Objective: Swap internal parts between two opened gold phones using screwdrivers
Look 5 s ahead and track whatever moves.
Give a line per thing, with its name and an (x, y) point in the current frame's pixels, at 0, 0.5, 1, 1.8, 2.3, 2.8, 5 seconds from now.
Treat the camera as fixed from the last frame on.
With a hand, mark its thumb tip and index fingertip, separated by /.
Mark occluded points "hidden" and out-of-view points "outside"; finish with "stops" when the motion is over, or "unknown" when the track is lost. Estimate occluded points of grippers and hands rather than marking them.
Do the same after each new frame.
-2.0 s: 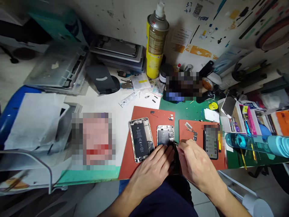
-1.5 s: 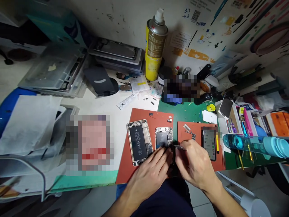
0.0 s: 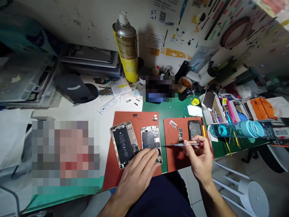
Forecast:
silver screwdriver with red cap: (185, 145) (195, 152) (205, 154) (209, 158) (209, 164) (208, 172) (190, 151)
gold screwdriver: (236, 139) (236, 139) (236, 139) (236, 139) (236, 139) (236, 139) (234, 131)
small silver metal plate: (173, 124) (173, 124) (181, 124) (170, 123) (253, 77) hidden hidden
left hand: (158, 162)/(161, 153) (176, 151)/(178, 156) (184, 125)/(181, 131) (171, 122)/(171, 123) (275, 79)/(276, 84) unknown
right hand: (186, 143)/(191, 142) (201, 148)/(204, 148) (211, 151)/(213, 153) (218, 155)/(217, 155) unknown

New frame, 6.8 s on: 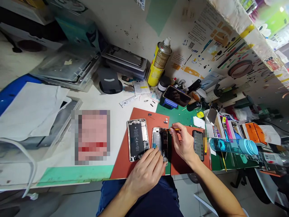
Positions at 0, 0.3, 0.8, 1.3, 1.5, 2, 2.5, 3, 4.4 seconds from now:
gold screwdriver: (174, 130) (172, 131) (169, 132) (166, 131) (165, 130) (165, 127) (166, 126) (167, 127) (177, 128)
right hand: (172, 131)/(172, 126) (171, 131)/(168, 128) (168, 132)/(165, 132) (168, 133)/(164, 133) (168, 131)/(166, 131) (167, 129)/(164, 129) (167, 129)/(167, 128) (167, 128)/(166, 126) (176, 127)/(177, 126)

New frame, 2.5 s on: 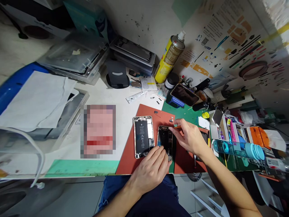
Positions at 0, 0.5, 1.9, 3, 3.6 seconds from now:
gold screwdriver: (175, 125) (176, 126) (185, 128) (209, 160) (211, 164)
left hand: (168, 161)/(168, 156) (168, 161)/(168, 156) (167, 156)/(171, 154) (168, 127)/(164, 131) (176, 121)/(173, 124)
right hand: (175, 128)/(174, 127) (174, 127)/(173, 125) (183, 126)/(184, 125) (210, 158)/(210, 157) (211, 161)/(210, 160)

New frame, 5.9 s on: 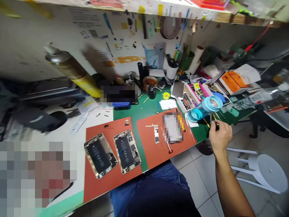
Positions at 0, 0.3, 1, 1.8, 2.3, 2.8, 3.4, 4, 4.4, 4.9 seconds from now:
silver screwdriver with red cap: (168, 144) (168, 144) (168, 144) (168, 144) (168, 141) (167, 145) (158, 152) (145, 152) (141, 152) (131, 153)
right hand: (213, 123)/(212, 122) (157, 157)/(154, 159) (137, 157)/(133, 155) (145, 156)/(143, 157) (165, 148)/(169, 146) (166, 149)/(167, 148) (153, 153)/(157, 144) (144, 154)/(140, 145) (142, 154)/(136, 146) (133, 156)/(129, 157)

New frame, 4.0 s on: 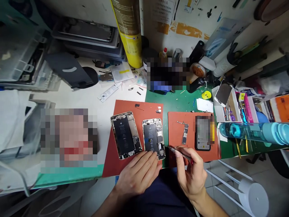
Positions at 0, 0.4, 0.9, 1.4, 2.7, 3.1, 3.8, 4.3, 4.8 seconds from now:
silver screwdriver with red cap: (182, 154) (177, 153) (165, 148) (169, 149) (170, 150) (183, 150) (215, 159) (252, 177) (213, 153)
left hand: (157, 163)/(159, 160) (157, 163)/(159, 161) (155, 165)/(158, 161) (156, 163)/(158, 161) (157, 167)/(163, 160) (157, 167)/(163, 159) (187, 149)/(187, 151) (192, 139)/(191, 140) (187, 151)/(193, 147)
right hand: (178, 154)/(183, 147) (176, 154)/(178, 146) (170, 155)/(164, 153) (171, 154)/(167, 155) (169, 155)/(167, 153) (181, 152)/(184, 150) (220, 159)/(224, 158) (267, 184)/(271, 183) (215, 154)/(211, 150)

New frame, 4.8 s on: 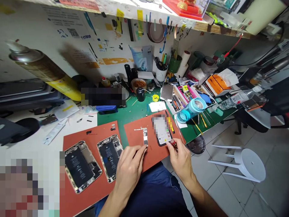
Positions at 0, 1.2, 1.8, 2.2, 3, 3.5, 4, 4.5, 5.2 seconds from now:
silver screwdriver with red cap: (173, 143) (178, 150) (131, 170) (122, 169) (112, 174) (112, 171) (113, 170) (127, 165) (126, 165)
left hand: (143, 153)/(147, 147) (122, 174)/(125, 172) (109, 190)/(117, 181) (109, 189)/(116, 181) (110, 190)/(118, 184) (111, 190)/(118, 183) (112, 189)/(119, 182) (111, 190)/(118, 182) (117, 189)/(125, 178)
right hand: (170, 143)/(170, 142) (180, 150)/(175, 154) (131, 171)/(128, 164) (122, 170)/(117, 165) (114, 175)/(107, 179) (114, 173)/(109, 177) (115, 173)/(110, 175) (126, 165)/(125, 164) (127, 165)/(126, 164)

